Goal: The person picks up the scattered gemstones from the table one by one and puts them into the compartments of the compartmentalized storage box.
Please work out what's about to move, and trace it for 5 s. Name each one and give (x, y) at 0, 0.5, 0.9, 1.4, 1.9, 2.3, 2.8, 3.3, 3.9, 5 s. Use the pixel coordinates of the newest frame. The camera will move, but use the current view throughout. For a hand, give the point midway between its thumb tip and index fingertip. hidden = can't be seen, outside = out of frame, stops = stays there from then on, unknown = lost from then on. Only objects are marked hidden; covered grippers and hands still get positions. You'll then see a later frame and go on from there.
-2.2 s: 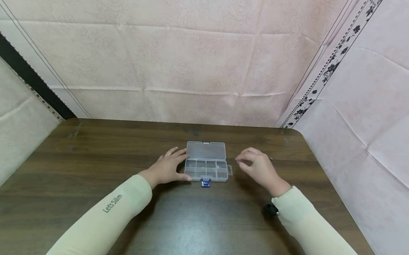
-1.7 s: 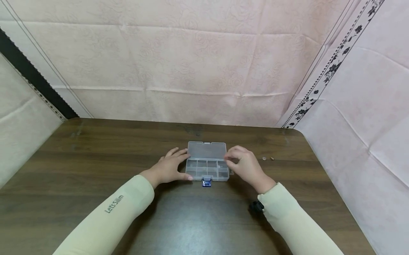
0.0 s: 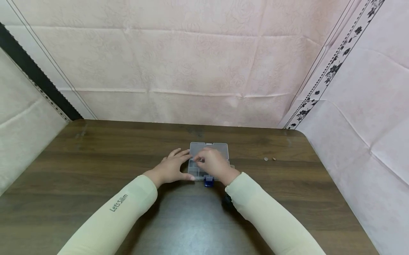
right hand: (194, 162) (191, 164) (189, 162) (189, 157) (205, 154) (219, 153) (239, 149) (254, 151) (264, 151) (270, 155)

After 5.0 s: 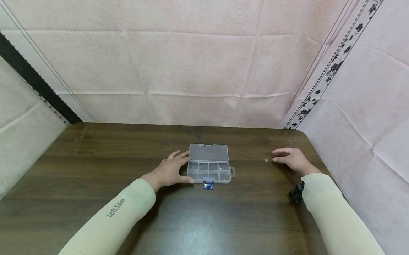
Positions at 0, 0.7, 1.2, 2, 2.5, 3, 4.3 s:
small amber gemstone: (274, 159) (274, 159) (273, 159) (271, 156) (267, 152) (259, 153) (235, 162)
right hand: (271, 156) (270, 160) (270, 159) (270, 156) (267, 152) (258, 154) (235, 163)

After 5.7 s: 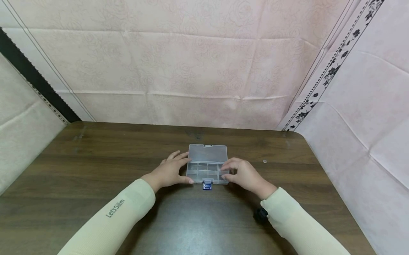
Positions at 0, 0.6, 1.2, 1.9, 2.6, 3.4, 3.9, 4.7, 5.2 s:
right hand: (220, 174) (224, 165) (237, 159) (251, 157) (258, 157) (261, 158) (261, 160) stops

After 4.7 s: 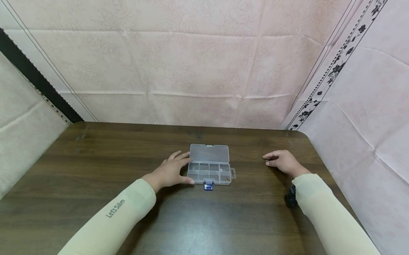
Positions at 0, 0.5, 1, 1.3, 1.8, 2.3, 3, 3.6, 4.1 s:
small pale round gemstone: (267, 160) (266, 160) (264, 158) (258, 155) (250, 156) (241, 162) (228, 166) (218, 171) (215, 174)
right hand: (263, 161) (263, 162) (263, 159) (257, 155) (249, 157) (240, 163) (227, 167) (217, 173) (213, 175)

